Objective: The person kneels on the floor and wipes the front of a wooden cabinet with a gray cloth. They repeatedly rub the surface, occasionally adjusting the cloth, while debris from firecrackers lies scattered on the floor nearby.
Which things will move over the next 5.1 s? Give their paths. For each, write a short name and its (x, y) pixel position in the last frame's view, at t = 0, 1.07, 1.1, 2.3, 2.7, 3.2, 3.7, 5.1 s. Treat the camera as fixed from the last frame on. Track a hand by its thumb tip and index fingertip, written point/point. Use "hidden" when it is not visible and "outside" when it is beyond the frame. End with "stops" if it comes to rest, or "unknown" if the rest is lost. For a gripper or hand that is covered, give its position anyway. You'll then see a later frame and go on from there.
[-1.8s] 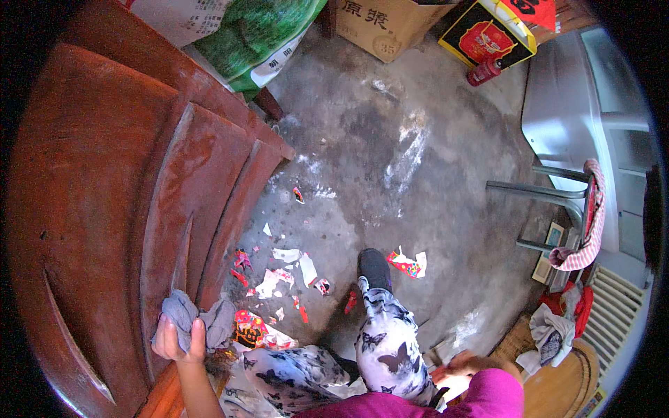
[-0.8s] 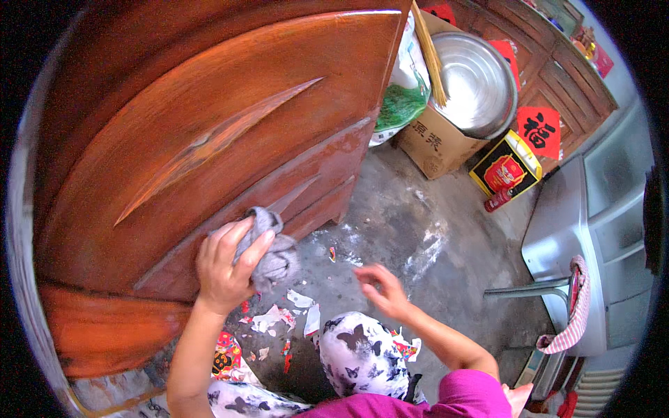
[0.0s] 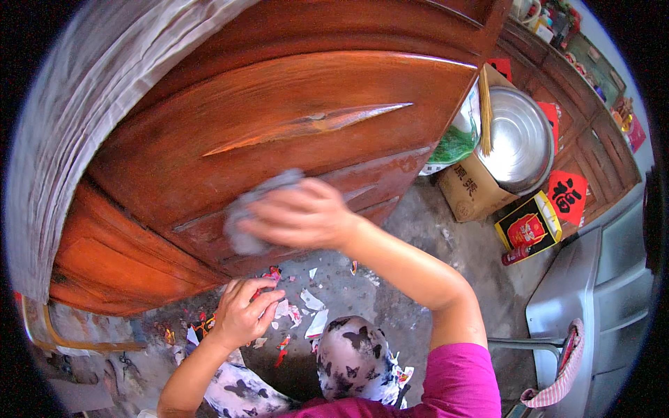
gray cloth: (256, 212) (371, 178) (396, 171) (476, 125) (380, 143) (223, 181) (445, 129) (354, 91)
left hand: (274, 304)/(279, 294) (285, 323)/(287, 319) (286, 323)/(287, 319) (300, 341)/(296, 332) (314, 362)/(307, 349) (312, 356)/(302, 343) (309, 344)/(298, 334) (294, 308)/(292, 293)
right hand: (277, 226)/(252, 221) (366, 191)/(357, 179) (393, 180)/(393, 165) (468, 118)/(489, 122) (356, 141)/(389, 138) (252, 206)/(243, 200) (454, 96)/(460, 95) (330, 111)/(345, 71)

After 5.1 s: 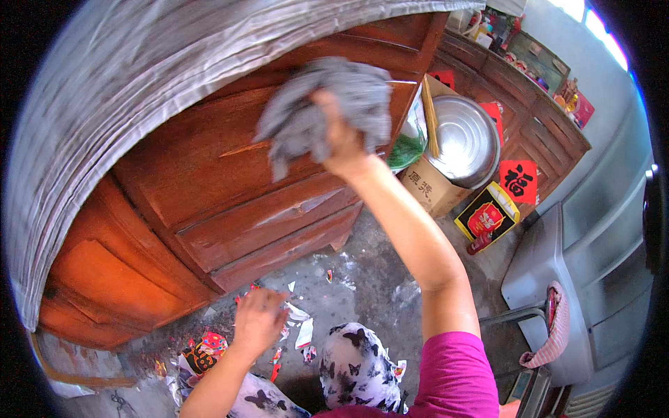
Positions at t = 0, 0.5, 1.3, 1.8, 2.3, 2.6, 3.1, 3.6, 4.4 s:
gray cloth: (324, 110) (420, 73) (364, 217) (373, 185) (395, 163) (397, 117) (417, 105) (389, 158) (299, 191)
left hand: (285, 312)/(281, 297) (207, 223)/(198, 193) (203, 220)/(189, 190) (201, 221)/(186, 191) (197, 223)/(179, 193) (197, 227)/(181, 196) (201, 222)/(186, 193) (203, 223)/(189, 193) (291, 332)/(291, 324)
right hand: (305, 128)/(317, 94) (446, 25)/(453, 17) (362, 207)/(372, 201) (361, 189)/(377, 182) (392, 163)/(397, 160) (390, 128)/(403, 115) (415, 104)/(428, 94) (381, 169)/(391, 149) (297, 204)/(304, 190)

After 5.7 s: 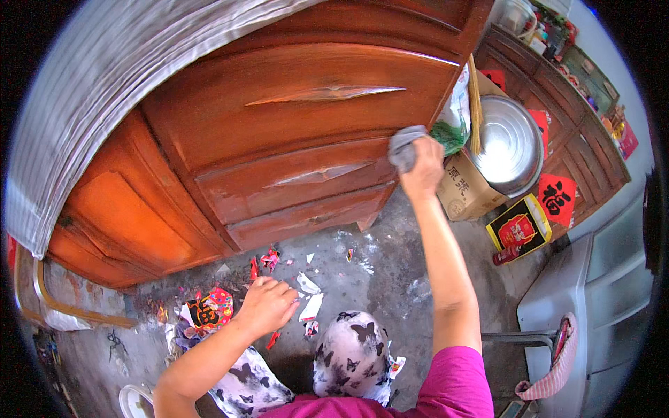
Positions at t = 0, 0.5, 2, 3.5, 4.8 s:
gray cloth: (406, 146) (207, 189) (299, 179) (350, 184) (259, 223)
left hand: (296, 305)/(291, 299) (297, 308)/(291, 303) (296, 306)/(292, 301) (283, 308)/(278, 303) (245, 256)/(249, 240)
right hand: (399, 156)/(407, 142) (226, 200)/(221, 189) (303, 194)/(303, 181) (327, 189)/(356, 182) (250, 245)/(237, 236)

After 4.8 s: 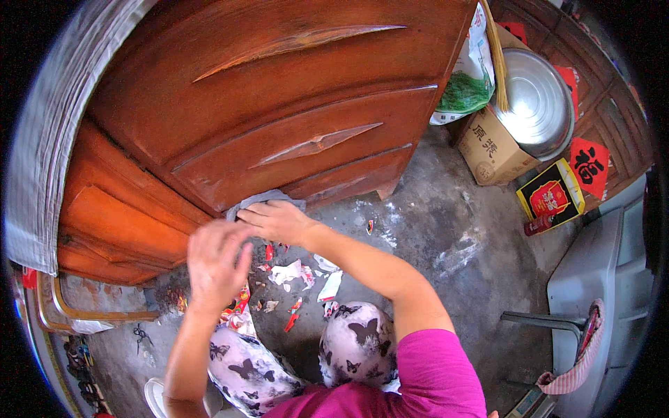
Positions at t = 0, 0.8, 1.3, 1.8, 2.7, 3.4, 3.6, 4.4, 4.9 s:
gray cloth: (266, 204) (395, 163) (307, 211) (315, 207) (380, 181) (335, 181) (395, 162) (396, 175) (435, 66)
left hand: (244, 246)/(245, 229) (203, 187)/(224, 163) (198, 185)/(219, 160) (198, 186)/(220, 165) (200, 183)/(220, 163) (188, 186)/(206, 167) (188, 187)/(203, 167) (182, 188)/(194, 168) (181, 192)/(192, 173)
right hand: (258, 229)/(243, 221) (397, 170)/(411, 149) (307, 226)/(307, 207) (337, 205)/(324, 194) (393, 184)/(396, 169) (325, 197)/(331, 178) (386, 171)/(407, 155) (391, 185)/(404, 171) (440, 69)/(456, 54)

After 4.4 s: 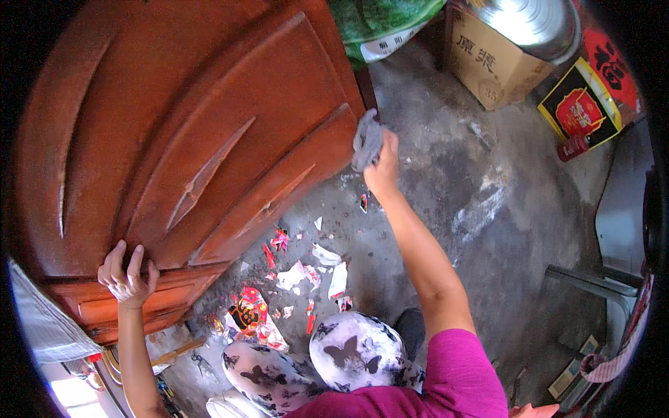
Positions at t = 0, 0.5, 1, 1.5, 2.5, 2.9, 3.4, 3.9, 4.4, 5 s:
gray cloth: (367, 139) outside (375, 132) (365, 146) (357, 143) (369, 157) (363, 165) (376, 156) (366, 158) (358, 162)
left hand: (144, 260)/(137, 247) (144, 264)/(138, 252) (145, 260)/(138, 248) (144, 258)/(137, 245) (146, 255)/(139, 242) (143, 261)/(135, 249) (140, 269)/(132, 259) (138, 267)/(129, 258) stops
right hand: (365, 153)/(374, 130) outside (363, 138)/(380, 120) (352, 151)/(375, 132) (326, 152)/(349, 126) (357, 162)/(367, 150) (353, 165)/(365, 160) (363, 166)/(372, 162) (357, 159)/(368, 151) (350, 164)/(363, 158)

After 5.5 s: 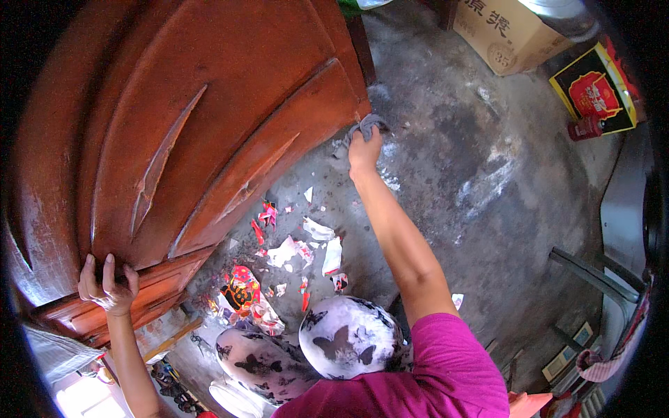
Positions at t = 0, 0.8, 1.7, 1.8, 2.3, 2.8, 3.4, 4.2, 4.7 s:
gray cloth: (365, 130) (369, 123) (372, 107) (339, 137) (375, 34) (362, 125) (345, 164) (365, 61) (374, 91)
left hand: (120, 261)/(107, 255) (121, 255)/(109, 246) (123, 251)/(110, 243) (122, 252)/(110, 243) (125, 249)/(114, 239) (127, 242)/(119, 230) stops
right hand: (356, 128)/(372, 123) (352, 128)/(367, 125) (358, 115)/(370, 113) (323, 143)/(336, 138) (339, 67)/(370, 50) (362, 122)/(383, 111) (342, 156)/(359, 144) (352, 71)/(381, 59) (389, 71)/(394, 71)

